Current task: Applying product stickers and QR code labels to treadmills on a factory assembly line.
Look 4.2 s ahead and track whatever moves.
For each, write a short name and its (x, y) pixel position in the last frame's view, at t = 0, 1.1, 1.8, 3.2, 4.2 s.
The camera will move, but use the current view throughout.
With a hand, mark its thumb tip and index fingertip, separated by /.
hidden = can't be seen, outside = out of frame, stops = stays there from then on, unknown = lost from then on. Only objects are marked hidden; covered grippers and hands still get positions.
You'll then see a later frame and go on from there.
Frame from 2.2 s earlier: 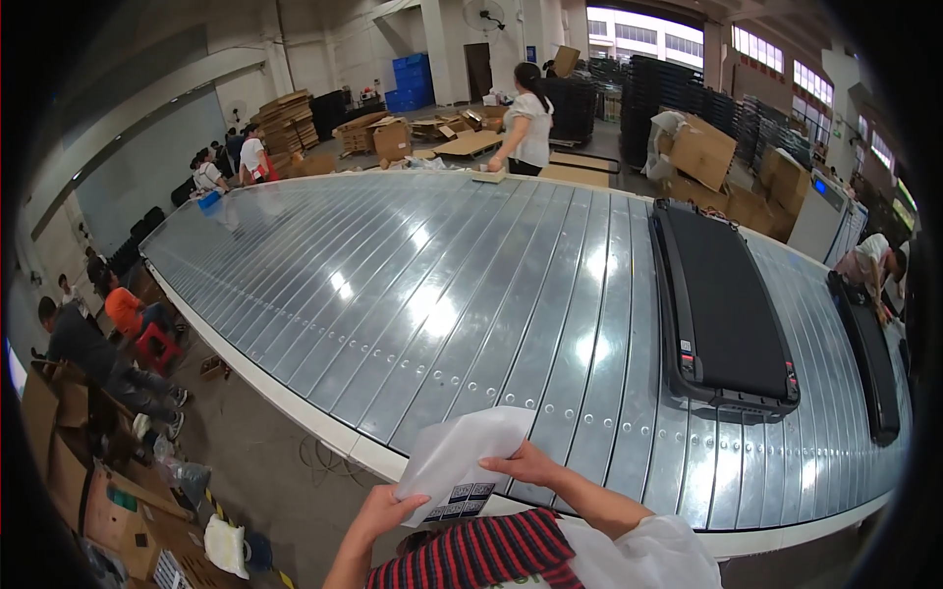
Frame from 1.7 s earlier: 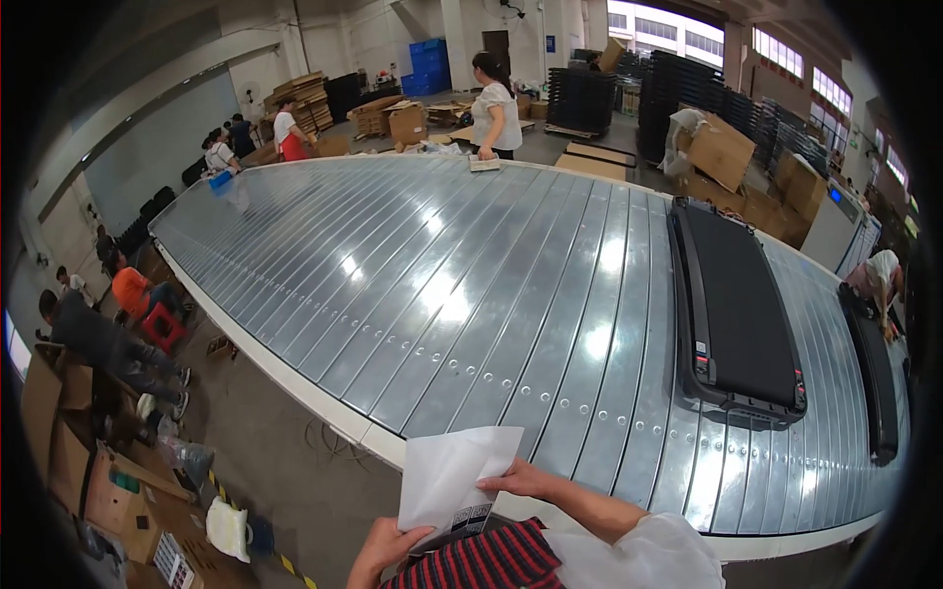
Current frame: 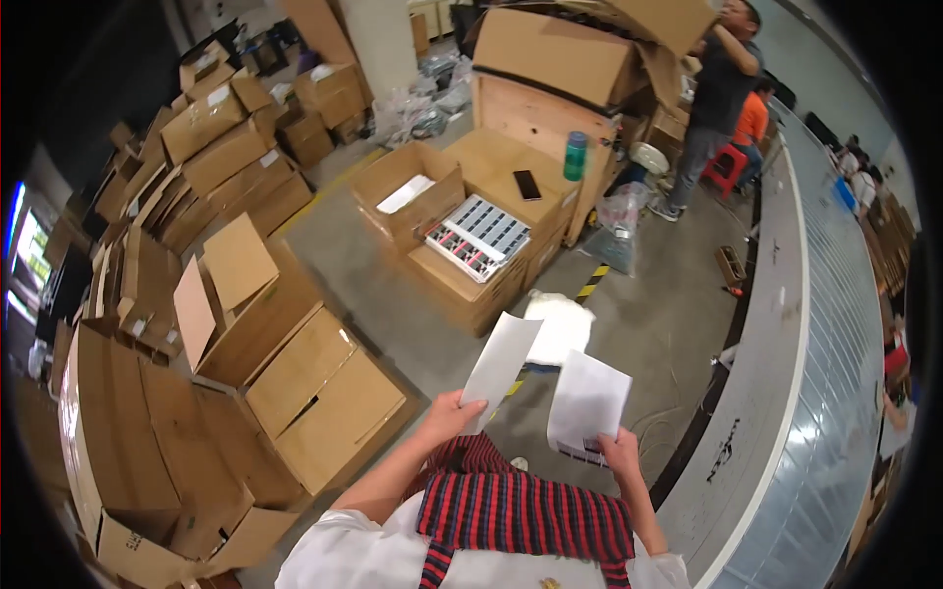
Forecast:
white sheet with blue QR labels: (588, 406) (552, 334) (554, 281) (547, 407) (540, 290)
blank white backing strip: (497, 371) (414, 155) (408, 229) (413, 195) (413, 195)
red and black sticker strip: (463, 253) (463, 253) (463, 253) (456, 267) (531, 230)
left hand: (481, 405)/(481, 402) (399, 171)/(396, 171) (398, 221)/(394, 222) (471, 283)/(468, 284) (503, 253)/(504, 255)
right hand: (602, 438)/(601, 436) (568, 354)/(567, 359) (562, 291)/(564, 299) (552, 421)/(551, 426) (533, 300)/(531, 304)

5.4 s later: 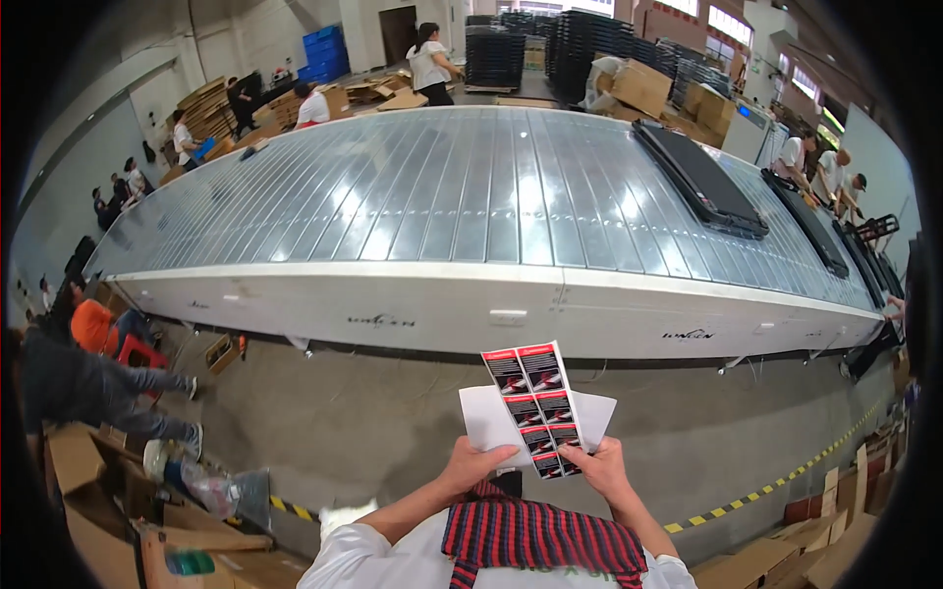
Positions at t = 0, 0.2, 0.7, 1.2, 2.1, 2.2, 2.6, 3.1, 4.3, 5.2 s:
white sheet with blue QR labels: (567, 421) (597, 347) (583, 255) (621, 225) (578, 180) (574, 183) (584, 195) (620, 214) (625, 288) (611, 293)
red and black sticker strip: (536, 411) (577, 347) (632, 270) (608, 245) (564, 201) (562, 207) (565, 218) (600, 221) (601, 297) (587, 302)
left hand: (514, 449)/(515, 436) (550, 374)/(548, 368) (573, 266)/(574, 271) (601, 244)/(602, 249) (568, 200)/(568, 201) (565, 202)/(565, 203) (573, 211)/(569, 214) (610, 218)/(607, 226) (614, 294)/(606, 300) (601, 300)/(593, 310)
right hand: (566, 449)/(565, 444) (595, 386)/(595, 379) (651, 304)/(654, 289) (637, 255)/(636, 254) (592, 208)/(592, 213) (590, 217)/(589, 221) (597, 243)/(596, 247) (628, 256)/(622, 259) (647, 280)/(646, 288) (647, 281)/(646, 289)

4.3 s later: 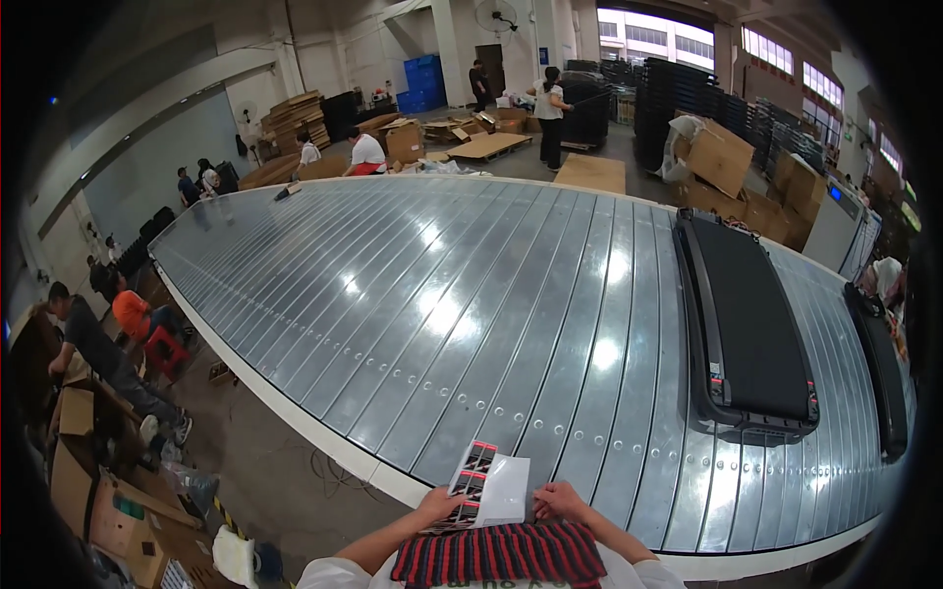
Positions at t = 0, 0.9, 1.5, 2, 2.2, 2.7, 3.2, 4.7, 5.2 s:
white sheet with blue QR labels: (501, 490) (487, 486) (489, 486) (489, 485) (490, 484) (490, 484) (488, 483) (474, 481) (475, 480)
red and black sticker strip: (467, 487) (453, 484) (454, 485) (454, 484) (455, 484) (455, 484) (453, 483) (439, 471) (441, 470)
left hand: (468, 498)/(465, 495) (456, 494)/(452, 497) (455, 494)/(451, 496) (455, 493)/(452, 493) (456, 492)/(452, 492) (456, 492)/(451, 494) (455, 492)/(449, 496) (440, 489)/(437, 488) (441, 488)/(437, 487)

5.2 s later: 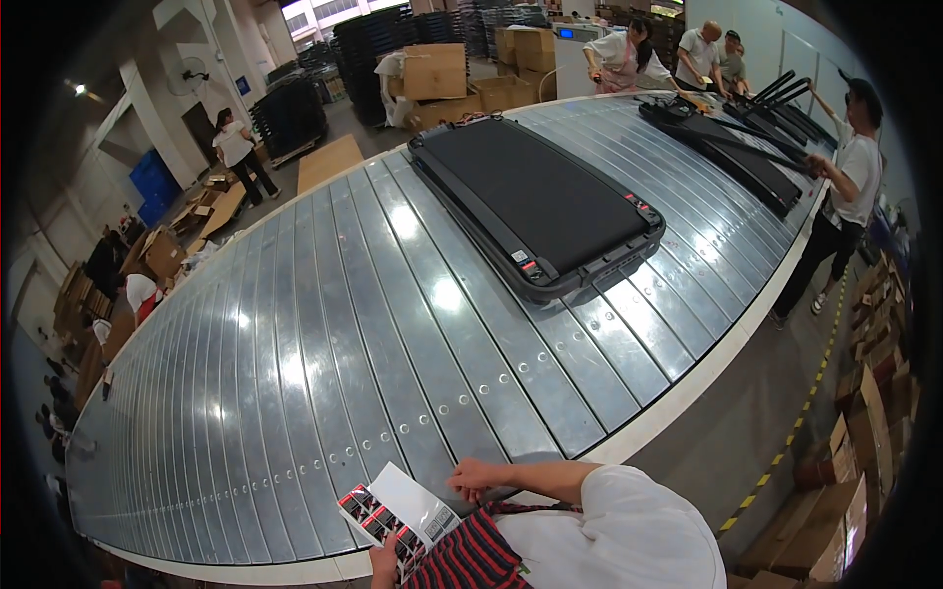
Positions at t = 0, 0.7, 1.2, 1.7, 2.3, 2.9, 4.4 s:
white sheet with blue QR labels: (411, 507) (410, 507) (406, 509) (410, 498) (431, 483) (442, 487) (510, 437)
red and black sticker strip: (380, 523) (378, 523) (372, 527) (377, 514) (391, 494) (405, 500) (475, 454)
left hand: (395, 536)/(393, 536) (393, 536)/(391, 534) (386, 535)/(386, 533) (389, 525)/(387, 527) (396, 501)/(398, 504) (403, 503)/(402, 508) (478, 452)/(469, 454)
right hand: (449, 483)/(459, 492) (448, 483)/(458, 492) (449, 484)/(457, 493) (450, 483)/(458, 491) (484, 488)/(490, 499) (506, 517)/(511, 527) (658, 453)/(656, 463)

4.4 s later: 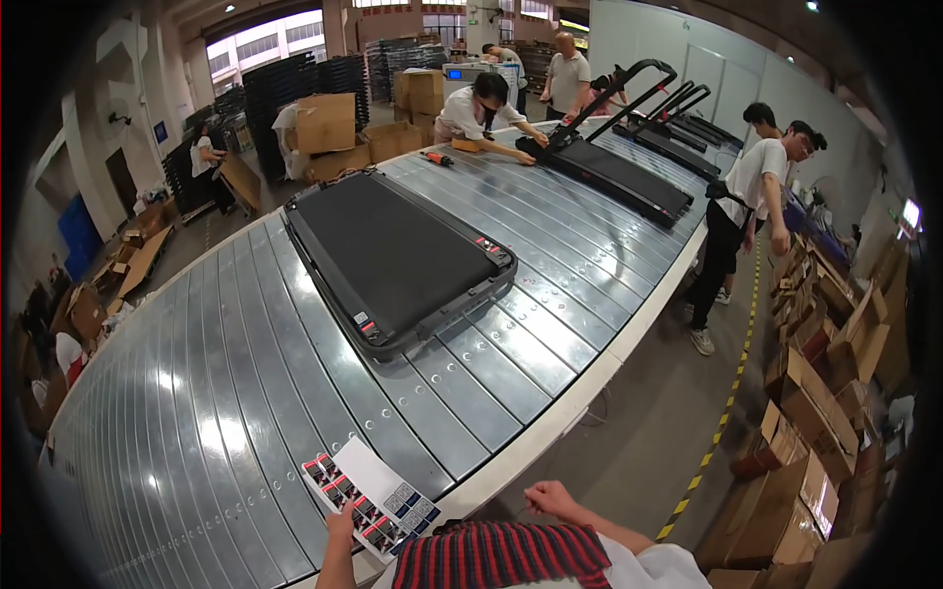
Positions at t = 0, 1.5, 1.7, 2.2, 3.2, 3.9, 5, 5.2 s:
white sheet with blue QR labels: (382, 487) (354, 472) stops
red and black sticker strip: (351, 505) (331, 494) (331, 494) (333, 493) (332, 495) (342, 492) (333, 497) (334, 494)
left hand: (351, 503)/(347, 506) (326, 489)/(329, 502) stops
right hand: (527, 492)/(528, 501) (480, 432)/(491, 455) stops

